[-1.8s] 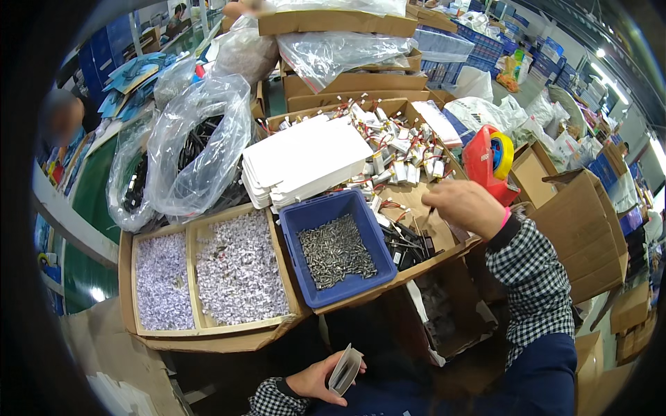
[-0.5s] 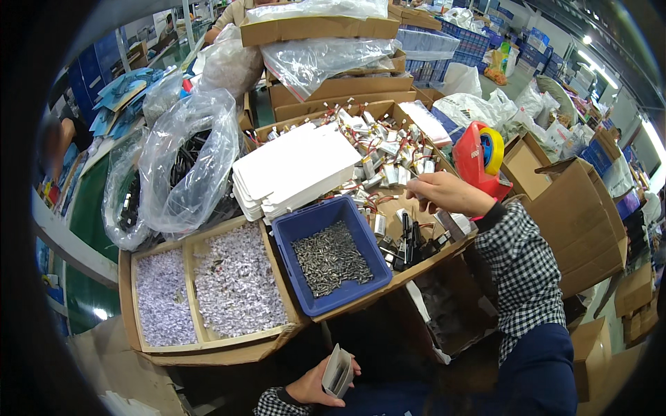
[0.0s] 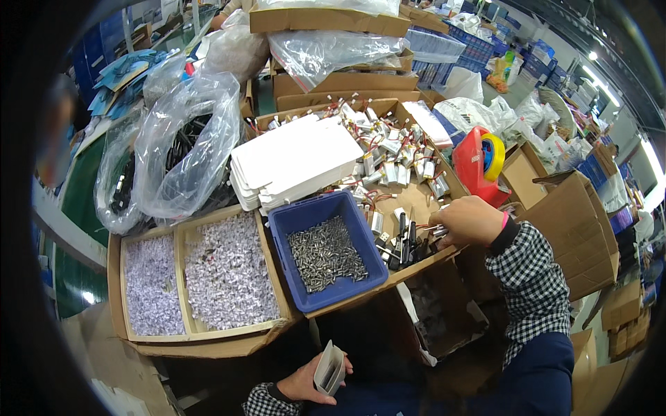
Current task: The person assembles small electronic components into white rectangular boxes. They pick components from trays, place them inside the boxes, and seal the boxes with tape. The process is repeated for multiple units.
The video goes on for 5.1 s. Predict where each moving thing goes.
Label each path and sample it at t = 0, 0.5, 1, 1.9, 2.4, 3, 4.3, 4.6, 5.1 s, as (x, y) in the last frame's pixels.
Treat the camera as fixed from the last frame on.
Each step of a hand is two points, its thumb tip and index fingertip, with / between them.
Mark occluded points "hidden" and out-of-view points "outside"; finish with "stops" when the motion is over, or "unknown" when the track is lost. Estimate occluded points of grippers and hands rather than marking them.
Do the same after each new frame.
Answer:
small white cardboard box: (330, 369) (325, 372) (345, 385) (348, 395) (330, 399) (317, 381) (305, 373) (301, 373) (300, 369)
bunch of small electronic components: (435, 229) (442, 204) (332, 396) (327, 407) (325, 412) (316, 393) hidden hidden hidden
left hand: (338, 402)/(347, 355) (333, 409)/(345, 355) outside/(365, 366) outside/(366, 363) outside/(340, 366) outside/(330, 358) (312, 411)/(314, 351) (309, 410)/(307, 346) (308, 405)/(304, 344)
right hand: (445, 246)/(438, 227) (438, 203)/(435, 201) (348, 390)/(342, 381) outside/(332, 413) (359, 382)/(350, 377) (328, 259)/(324, 249) (236, 272)/(232, 262) (228, 285)/(228, 276) (208, 279)/(210, 271)

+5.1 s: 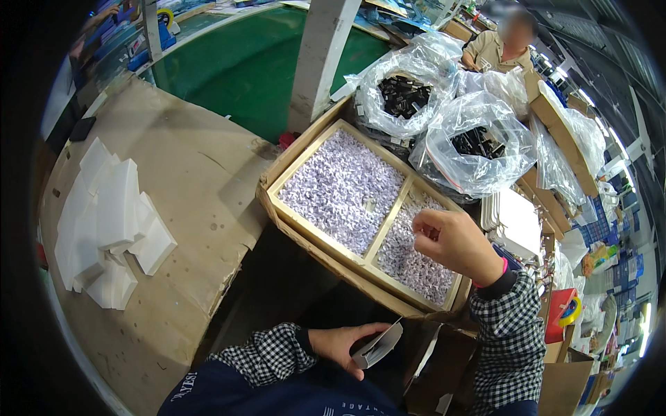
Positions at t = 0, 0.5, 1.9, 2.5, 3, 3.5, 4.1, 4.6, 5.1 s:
small white cardboard box: (378, 346) (373, 344) (367, 370) (371, 384) (375, 382) (368, 381) (382, 386) stops
left hand: (360, 378)/(394, 330) (355, 377)/(389, 327) (350, 384)/(382, 370) (360, 385)/(376, 374) (375, 375)/(380, 356) (365, 365)/(368, 358) (379, 371)/(391, 365) (381, 368)/(389, 360) (381, 376)/(390, 362)
right hand: (419, 237)/(420, 232) (375, 200)/(377, 194) (396, 363)/(395, 359) (389, 387)/(391, 385) (398, 376)/(403, 368) (388, 384)/(391, 377) (403, 380)/(408, 371) (404, 378)/(405, 363) (397, 381)/(397, 369)

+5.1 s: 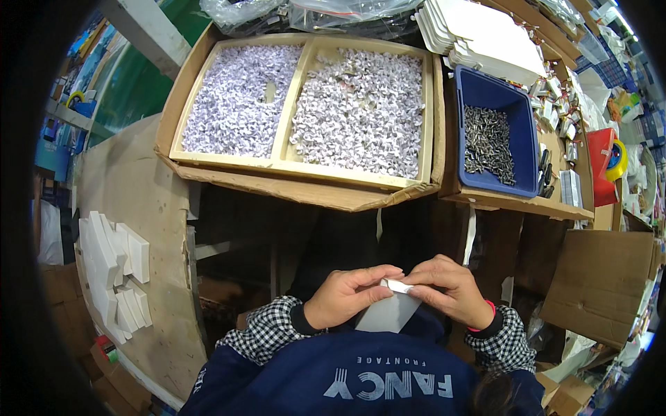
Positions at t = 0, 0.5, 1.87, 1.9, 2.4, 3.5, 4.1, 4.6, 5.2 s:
small white cardboard box: (389, 308) (394, 312) (387, 319) (387, 318) (387, 322) (385, 323) (374, 319) (376, 316) (383, 317)
left hand: (389, 293)/(399, 270) (398, 313)/(406, 266) (381, 299)/(425, 301) (379, 297)/(426, 301) (384, 325)/(396, 302) (370, 330)/(381, 316) (377, 333)/(380, 313) (389, 335)/(389, 310) (370, 328)/(376, 303)
right hand: (410, 295)/(404, 279) (414, 298)/(409, 286) (411, 305)/(404, 295) (411, 305)/(404, 295) (407, 313)/(408, 300) (409, 336)/(409, 311) (388, 330)/(394, 309) (395, 327)/(396, 307) (400, 321)/(401, 302)

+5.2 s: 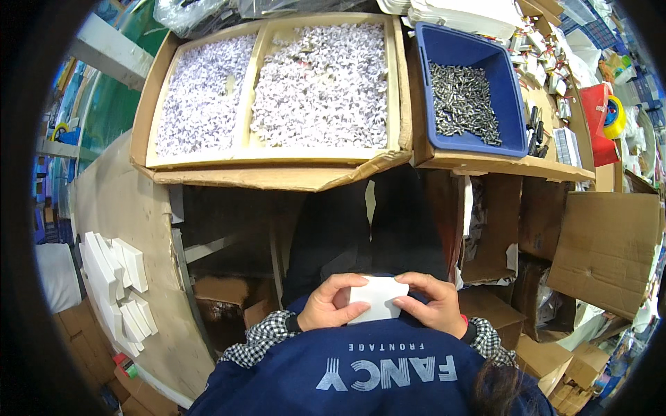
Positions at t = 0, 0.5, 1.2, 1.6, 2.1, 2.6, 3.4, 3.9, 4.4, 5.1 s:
small white cardboard box: (377, 298) (392, 282) (389, 270) (387, 270) (386, 272) (385, 272) (383, 252) (380, 247) (383, 253) (378, 255)
strip of clear tape: hidden hidden (602, 147) (605, 145) (596, 170) (586, 165) hidden hidden hidden hidden
left hand: (365, 311)/(367, 285) (379, 288)/(377, 273) (372, 261)/(367, 252) (370, 262)/(366, 252) (369, 260)/(364, 252) (368, 264)/(365, 253) (376, 266)/(373, 249) (376, 266)/(372, 254) (376, 271)/(379, 263) (370, 268)/(373, 249)
right hand: (395, 301)/(395, 282) (402, 281)/(406, 262) (614, 146)/(603, 152) (614, 144)/(607, 143) (614, 166)/(608, 166) (601, 162)/(595, 159) (410, 255)/(407, 261) (395, 254)/(393, 259) (392, 259)/(390, 260) (380, 257)/(398, 250)

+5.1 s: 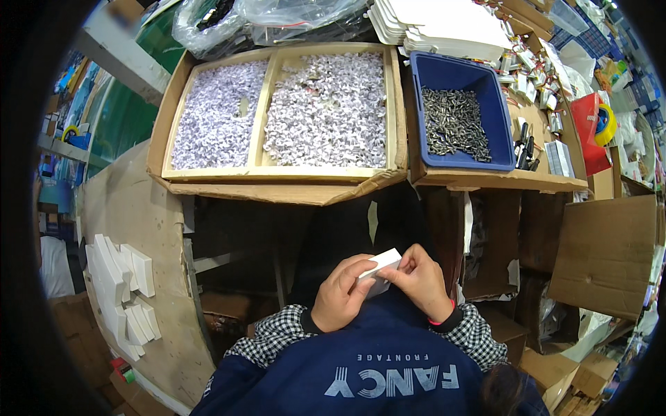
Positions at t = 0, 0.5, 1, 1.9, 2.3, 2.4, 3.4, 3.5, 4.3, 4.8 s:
small white cardboard box: (380, 269) (373, 277) (358, 249) hidden hidden hidden hidden hidden hidden hidden
flat white box blank: hidden hidden hidden hidden (437, 6) (439, 10) outside (501, 18) (314, 257) (339, 256)
left hand: (372, 281)/(375, 263) (375, 280)/(376, 267) (365, 285)/(370, 250) (366, 266)/(373, 255) (358, 255)/(362, 245) (358, 255)/(362, 245) (338, 320)/(346, 276) (360, 315)/(336, 221) (341, 292)/(269, 201) (339, 283)/(288, 226)
right hand: (381, 272)/(399, 265) (370, 295)/(375, 277) (371, 268)/(365, 246) (259, 315)/(260, 309) (454, 47)/(444, 20) (462, 49)/(449, 7) (481, 41)/outside (509, 122)/outside (360, 301)/(321, 208) (352, 257)/(336, 219)

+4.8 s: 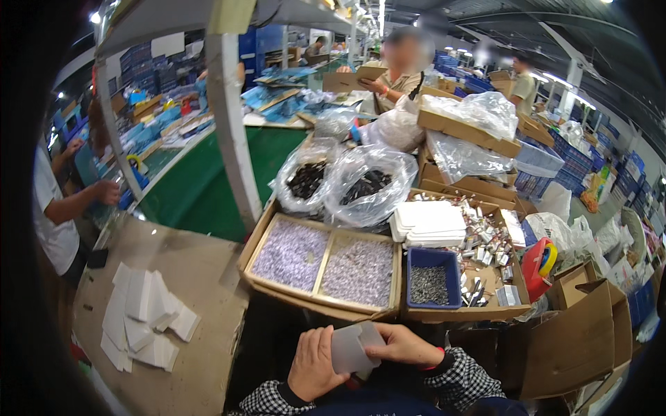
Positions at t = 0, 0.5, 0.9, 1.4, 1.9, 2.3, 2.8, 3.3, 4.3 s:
flat white box blank: (356, 348) (387, 330) (377, 329) (365, 335) (359, 325) (365, 329) (368, 340) (366, 338) (371, 349)
left hand: (348, 371)/(331, 327) (379, 354)/(370, 307) (378, 358)/(371, 306) (369, 363)/(361, 315) (364, 353)/(346, 308) (370, 355)/(355, 314) (375, 369)/(356, 319) (369, 360)/(358, 313) (373, 368)/(369, 324)
right hand: (363, 351)/(355, 332) (393, 333)/(382, 309) (386, 329)/(374, 313) (372, 330)/(359, 315) (372, 331)/(357, 316) (370, 335)/(362, 315) (377, 340)/(371, 323) (383, 335)/(380, 324) (378, 343)/(371, 329)

